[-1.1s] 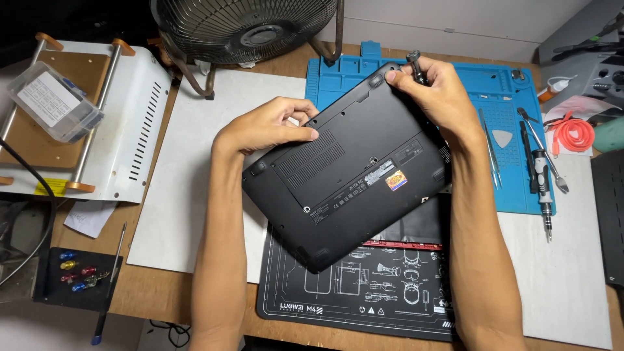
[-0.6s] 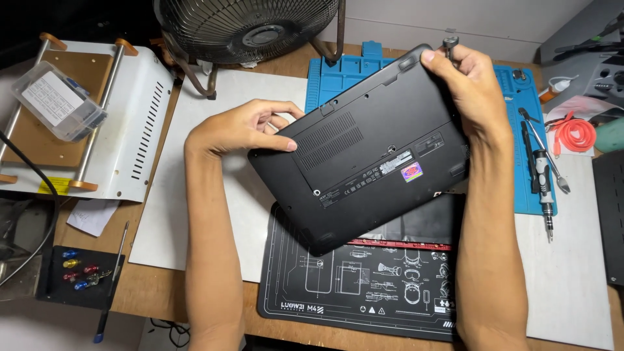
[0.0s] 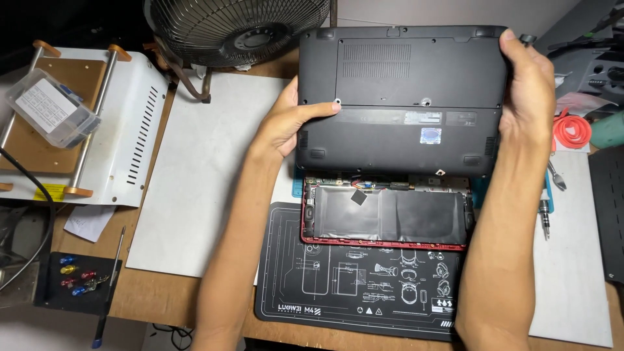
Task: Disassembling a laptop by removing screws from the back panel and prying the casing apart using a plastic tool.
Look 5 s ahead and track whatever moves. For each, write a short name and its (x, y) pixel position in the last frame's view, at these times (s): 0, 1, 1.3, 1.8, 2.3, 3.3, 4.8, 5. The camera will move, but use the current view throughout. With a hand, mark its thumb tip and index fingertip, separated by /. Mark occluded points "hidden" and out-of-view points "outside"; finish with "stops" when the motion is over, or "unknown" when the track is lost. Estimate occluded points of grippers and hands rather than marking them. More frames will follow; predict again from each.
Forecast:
black laptop back panel: (400, 101) (391, 112) (392, 107) (409, 93) (455, 91) (324, 166) (217, 183) (215, 184)
small dark precision screwdriver: (527, 42) (503, 49) (510, 45) (570, 17) (499, 63) (399, 127) (275, 167) (287, 155)
left hand: (338, 106)/(326, 75) (331, 106)/(314, 102) (334, 101)/(319, 88) (366, 99)/(291, 51) (357, 67)/(290, 45) (269, 122)/(270, 112) (167, 161)/(169, 157) (188, 142)/(185, 137)
right hand: (506, 31)/(498, 37) (481, 42)/(477, 48) (490, 38)/(487, 48) (542, 6)/(532, 15) (590, 54)/(619, 48) (386, 144)/(401, 145) (263, 185)/(259, 169) (276, 170)/(283, 166)

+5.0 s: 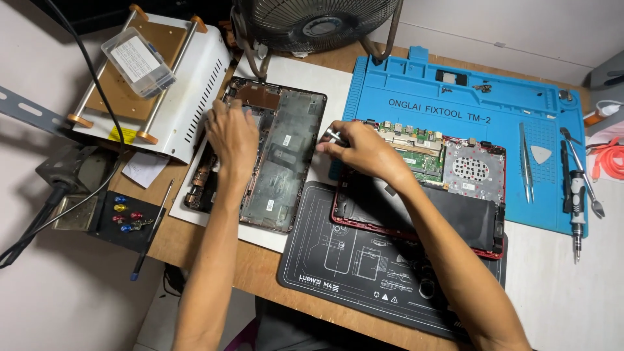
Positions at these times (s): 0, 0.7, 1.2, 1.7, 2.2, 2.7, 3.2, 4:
small dark precision screwdriver: (334, 137) (451, 99) (365, 102) (352, 114) (356, 118) (363, 117) (362, 114) (378, 126)
black tweezers: (565, 175) (565, 175) (565, 175) (569, 137) (527, 140) (535, 139) (449, 113) (404, 130)
left hand: (245, 112)/(242, 107) (451, 117)/(450, 95) (366, 106)/(367, 103) (351, 116)/(350, 127) (353, 115)/(353, 131) (362, 115)/(361, 130) (362, 115)/(364, 128) (375, 131)/(383, 128)
right hand: (322, 149)/(328, 147) (448, 105)/(454, 106) (553, 159)/(572, 166) (569, 137)/(571, 140) (508, 152)/(512, 167) (514, 156)/(518, 168) (456, 127)/(447, 118) (411, 141)/(405, 138)

